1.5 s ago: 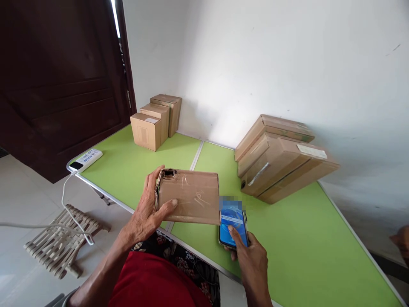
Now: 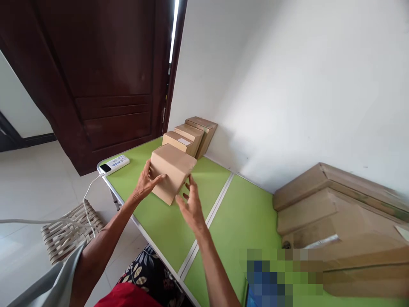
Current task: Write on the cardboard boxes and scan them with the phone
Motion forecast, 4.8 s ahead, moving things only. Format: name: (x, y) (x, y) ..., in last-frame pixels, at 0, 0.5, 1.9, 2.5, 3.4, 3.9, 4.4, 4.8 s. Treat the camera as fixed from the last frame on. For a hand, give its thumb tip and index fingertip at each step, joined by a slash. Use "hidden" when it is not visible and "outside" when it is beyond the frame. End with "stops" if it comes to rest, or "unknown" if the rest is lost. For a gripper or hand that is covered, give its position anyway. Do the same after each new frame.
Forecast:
small taped cardboard box: (171, 171) (170, 160) stops
long cardboard box with white label: (348, 264) (348, 264) (348, 264) outside (273, 264) (285, 302) outside outside
left hand: (166, 175)/(157, 160) (165, 173)/(149, 162) (295, 261)/(267, 229) (359, 300)/(312, 268) outside/(220, 230) outside/(238, 254) (249, 298)/(236, 229) (236, 290)/(229, 233)
right hand: (178, 195)/(190, 174) (166, 194)/(176, 179) outside outside outside/(256, 272) (228, 295)/(264, 265) outside/(240, 285) (242, 280)/(248, 254)

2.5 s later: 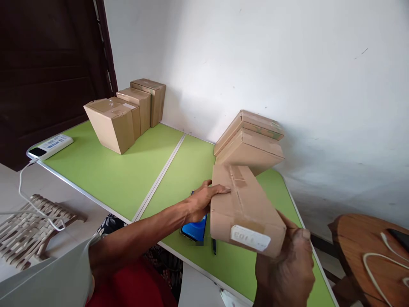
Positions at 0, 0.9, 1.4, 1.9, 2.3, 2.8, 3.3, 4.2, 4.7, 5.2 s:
black and clear pen: (214, 245) (214, 245) (214, 245) (214, 245) (214, 245) (214, 245) (210, 241) (199, 232) (193, 228) (207, 229)
long cardboard box with white label: (243, 209) (164, 179) (164, 199) (136, 236) (125, 247) (115, 255) (116, 251) (119, 250) (115, 248) (115, 249)
left hand: (233, 187)/(222, 183) (149, 220)/(144, 173) (159, 229)/(152, 185) (150, 208)/(156, 169) (161, 211)/(162, 176) (155, 203)/(158, 185) (148, 201)/(155, 186) (152, 223)/(160, 183) (151, 221)/(157, 182) (150, 220)/(157, 182)
right hand: (299, 223)/(271, 209) (174, 220)/(184, 197) (152, 215)/(185, 189) (179, 227)/(175, 209) (167, 204)/(181, 188) (154, 198)/(168, 189) (177, 207)/(193, 195) (175, 212)/(176, 213) (162, 210)/(163, 209) (175, 210)/(178, 213)

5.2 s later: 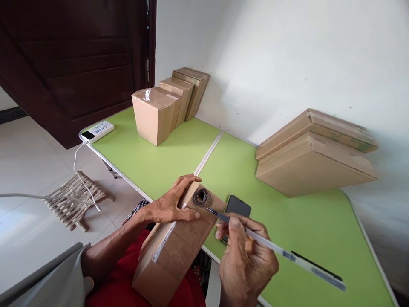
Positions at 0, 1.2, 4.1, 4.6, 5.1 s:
black smartphone: (236, 211) (236, 211) (250, 231) (247, 227) (252, 223)
black and clear pen: (275, 247) (268, 242) (278, 248) stops
long cardboard box with white label: (176, 245) (183, 248) (170, 232) (155, 177) (146, 142)
left hand: (198, 219)/(203, 181) (200, 217)/(204, 180) (182, 194)/(184, 173) unknown
right hand: (232, 216)/(231, 220) (263, 242)/(270, 244) (251, 231)/(254, 239) (218, 233)/(239, 217) (147, 165)/(162, 150)

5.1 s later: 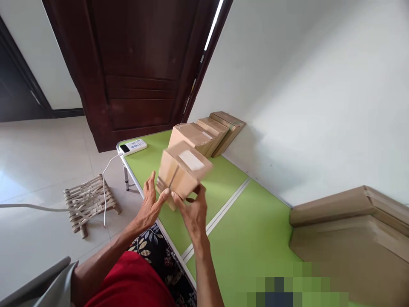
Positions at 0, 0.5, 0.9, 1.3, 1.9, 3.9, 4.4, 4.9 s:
long cardboard box with white label: (182, 173) (179, 148) stops
plain flat cardboard box: (355, 256) (355, 256) (355, 256) (355, 256) outside (245, 264) (251, 261) (266, 278)
left hand: (167, 189)/(154, 173) (169, 169)/(159, 158) (173, 178)/(157, 164) (248, 238)/(235, 206) (367, 269)/(312, 253) outside (232, 283)/(276, 247) (227, 247)/(250, 226)
right hand: (173, 194)/(190, 182) (173, 173)/(185, 165) (352, 231)/outside (393, 273)/outside unknown

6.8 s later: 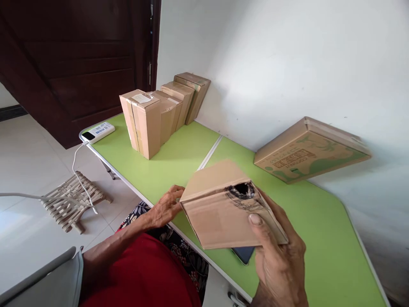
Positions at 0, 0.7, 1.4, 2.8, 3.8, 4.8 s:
black and clear pen: (277, 256) (277, 256) (277, 256) (277, 256) (341, 262) (346, 261)
plain flat cardboard box: (229, 209) (232, 204) (238, 220) (233, 214) (232, 214) (230, 217)
left hand: (189, 201)/(192, 201) (227, 182)/(241, 165) (236, 185)/(247, 171) (231, 177)/(242, 172) (229, 196)/(237, 168) (231, 203)/(238, 167)
right hand: (248, 212)/(253, 189) (238, 190)/(251, 184) (252, 182)/(254, 188) (242, 177)/(254, 183) (301, 248)/(296, 255) (272, 206)/(261, 209)

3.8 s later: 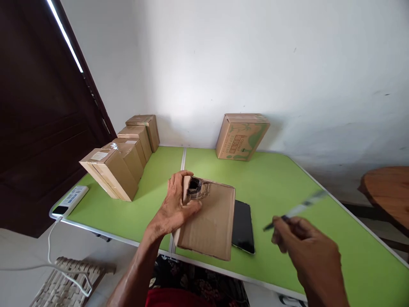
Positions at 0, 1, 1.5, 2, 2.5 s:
black and clear pen: (295, 211) (262, 213) (296, 212) (269, 218) (275, 228)
right hand: (271, 215)/(274, 223) (215, 198)/(213, 203) (247, 187)/(246, 190) (277, 226)/(273, 236) (231, 228)/(251, 235)

